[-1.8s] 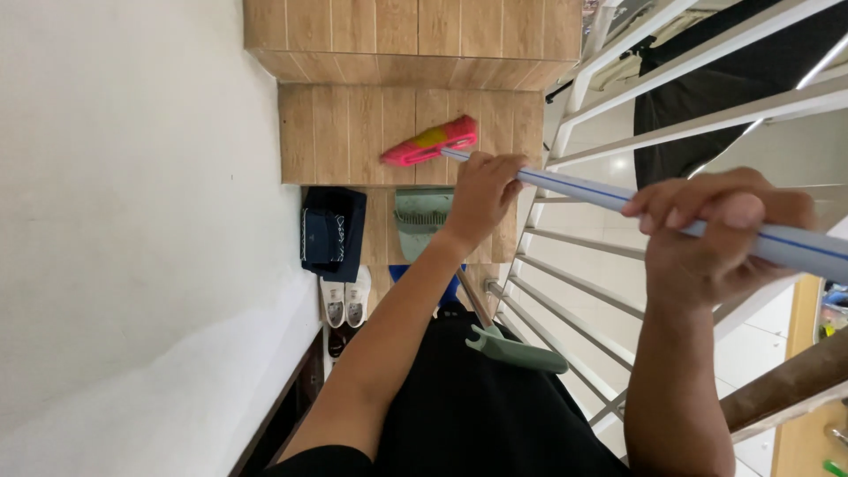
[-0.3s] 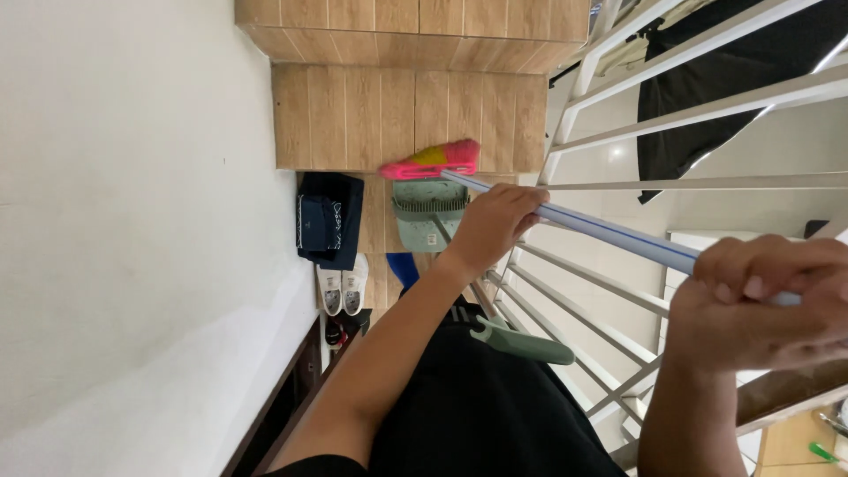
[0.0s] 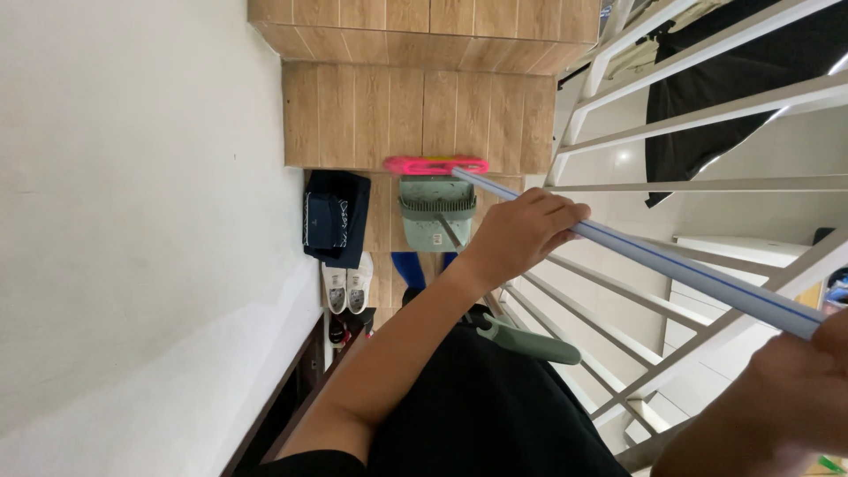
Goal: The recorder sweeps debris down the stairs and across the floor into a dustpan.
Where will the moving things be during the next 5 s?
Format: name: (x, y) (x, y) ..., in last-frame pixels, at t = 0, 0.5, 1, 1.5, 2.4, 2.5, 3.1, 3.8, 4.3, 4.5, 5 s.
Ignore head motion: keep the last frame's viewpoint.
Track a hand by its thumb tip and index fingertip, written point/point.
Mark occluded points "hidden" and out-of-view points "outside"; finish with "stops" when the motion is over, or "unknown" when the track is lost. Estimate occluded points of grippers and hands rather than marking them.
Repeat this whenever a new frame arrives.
pink broom with blue handle: (436, 166) (448, 157) (456, 124) (464, 200) (478, 196) (495, 144) (493, 169) (466, 194) (447, 211) (437, 269) outside
green long-handled dustpan: (436, 213) (436, 213) (436, 213) (436, 213) (436, 213) (436, 213) (436, 213) (436, 223) (433, 237) (426, 267) (352, 371)
left hand: (577, 235)/(585, 212) (543, 199)/(550, 178) (566, 187)/(578, 162) (567, 244)/(571, 218) (587, 239)/(588, 216) (606, 196)/(613, 175) (592, 210)/(592, 188) (496, 283)/(492, 270) (477, 305)/(453, 319) (465, 322)/(449, 341) (411, 374)/(408, 396)
right hand: (843, 313)/(803, 324) outside/(805, 234) outside/(830, 284) outside/(824, 329) outside outside outside unknown

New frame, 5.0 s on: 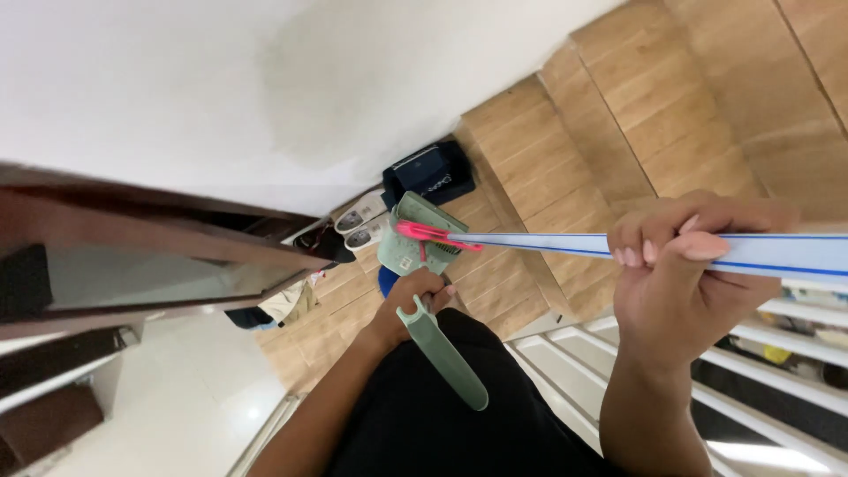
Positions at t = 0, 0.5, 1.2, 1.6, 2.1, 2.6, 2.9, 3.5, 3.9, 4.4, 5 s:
pink broom with blue handle: (435, 235) (285, 355) outside outside outside outside outside outside outside outside outside
green long-handled dustpan: (416, 244) (306, 329) outside outside outside outside outside outside outside outside outside
left hand: (452, 290)/(429, 301) (384, 320)/(374, 336) (299, 441)/(311, 457) (252, 470)/outside (217, 473)/(236, 475) outside outside outside outside outside outside
right hand: (707, 238)/(700, 233) (421, 249)/(432, 235) (207, 434)/(242, 415) outside outside outside outside outside outside outside outside

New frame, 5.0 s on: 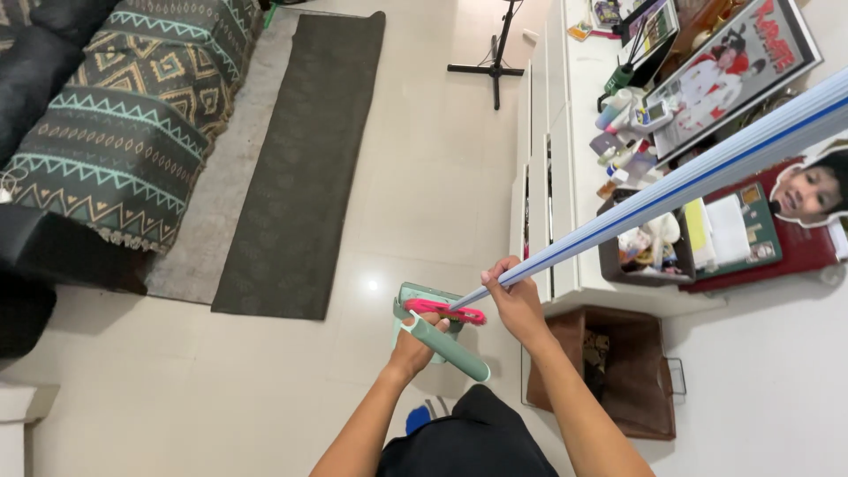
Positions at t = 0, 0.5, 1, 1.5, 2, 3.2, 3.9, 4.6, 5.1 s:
pink broom with blue handle: (444, 310) (434, 92) outside outside outside outside outside outside outside
green long-handled dustpan: (424, 301) (417, 106) outside outside outside outside outside outside outside
left hand: (446, 321)/(433, 335) (431, 111)/(425, 128) outside/(402, 5) outside outside outside outside outside outside
right hand: (482, 273)/(495, 280) (458, 62)/(468, 68) outside outside outside outside outside outside outside

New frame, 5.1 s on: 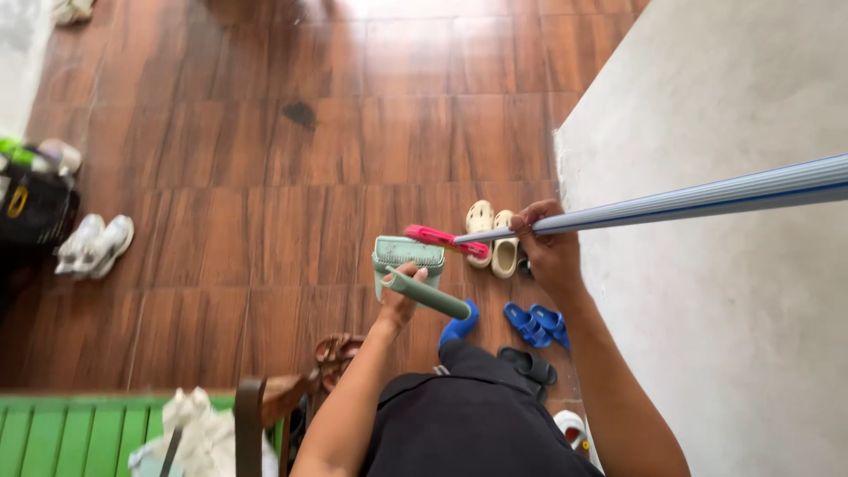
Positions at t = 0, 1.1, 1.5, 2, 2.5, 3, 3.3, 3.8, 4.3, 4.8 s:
pink broom with blue handle: (447, 240) outside outside (584, 38) (588, 37) outside (604, 38) (575, 72) (580, 37) (556, 16)
green long-handled dustpan: (407, 260) (491, 23) (535, 16) (569, 36) (565, 38) (565, 20) (551, 26) (547, 16) outside outside
left hand: (424, 271)/(420, 283) (504, 37)/(495, 46) (541, 34)/(533, 40) (561, 54)/(556, 52) (531, 53)/(541, 46) (536, 27)/(535, 27) (517, 29)/(518, 28) (518, 6)/(511, 19) outside outside
right hand: (513, 220)/(525, 222) outside outside/(611, 3) (617, 49)/(615, 55) (633, 58)/(632, 66) (634, 23)/(633, 32) (580, 60)/(583, 66) (524, 103)/(528, 117) (517, 90)/(522, 101) (515, 73)/(515, 83)

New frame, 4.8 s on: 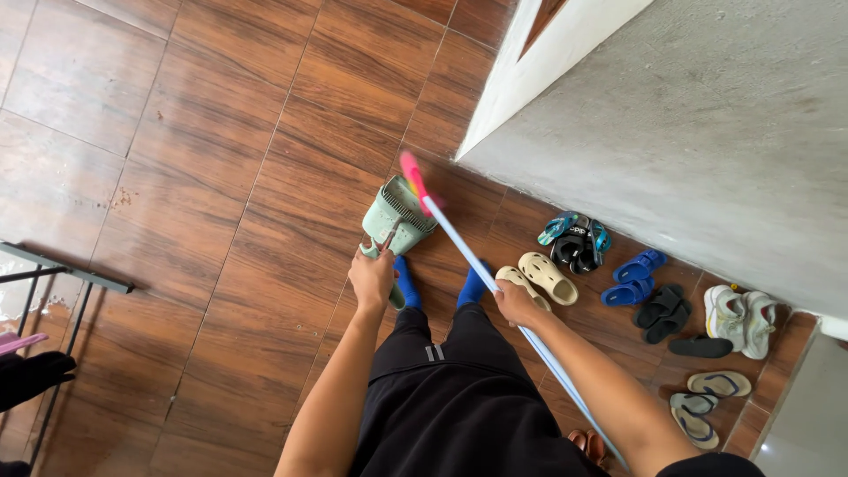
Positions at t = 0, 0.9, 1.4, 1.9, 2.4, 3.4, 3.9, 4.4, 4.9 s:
pink broom with blue handle: (416, 182) (418, 162) (381, 179) (419, 193) (471, 214) (489, 197) (481, 202) stops
green long-handled dustpan: (398, 217) (399, 213) (371, 223) (374, 216) (419, 212) (443, 200) (447, 202) stops
left hand: (386, 250)/(385, 253) (367, 240)/(360, 246) (333, 252)/(325, 257) (348, 243)/(344, 244) (428, 240)/(417, 236) (515, 235)/(518, 213) (494, 229)/(492, 200) (540, 312)/(546, 263) outside
right hand: (495, 292)/(494, 285) (514, 299)/(512, 287) (471, 275)/(466, 270) (488, 298)/(487, 290) (503, 293)/(501, 291) (497, 231)/(504, 206) (487, 248)/(520, 212) (570, 322)/(599, 303) outside

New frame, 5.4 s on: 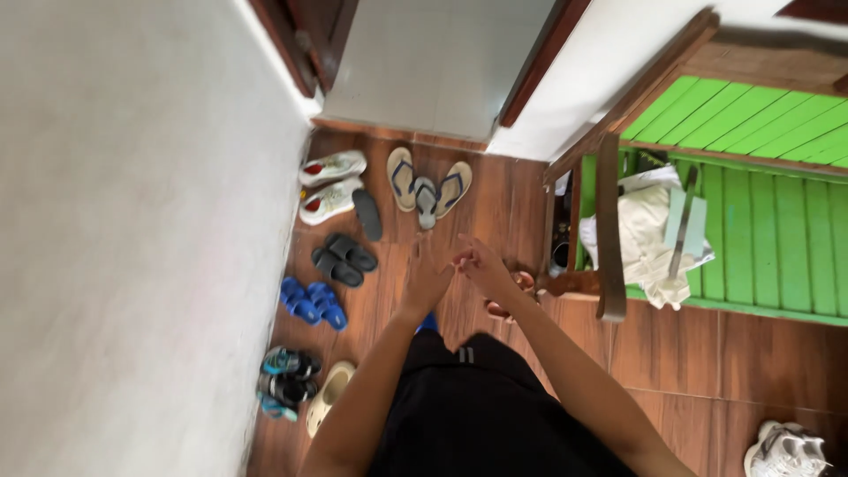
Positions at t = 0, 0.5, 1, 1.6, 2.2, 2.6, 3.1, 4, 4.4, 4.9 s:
left hand: (450, 264)/(428, 230) (443, 112)/(436, 94) (454, 19)/(454, 9) (493, 4)/(504, 1) (532, 148)/(544, 155) (499, 407)/(508, 427) outside outside outside outside
right hand: (461, 262)/(458, 236) (475, 120)/(473, 105) (491, 39)/(490, 31) (497, 54)/(507, 49) (529, 168)/(544, 171) (478, 423)/(491, 440) outside outside outside outside

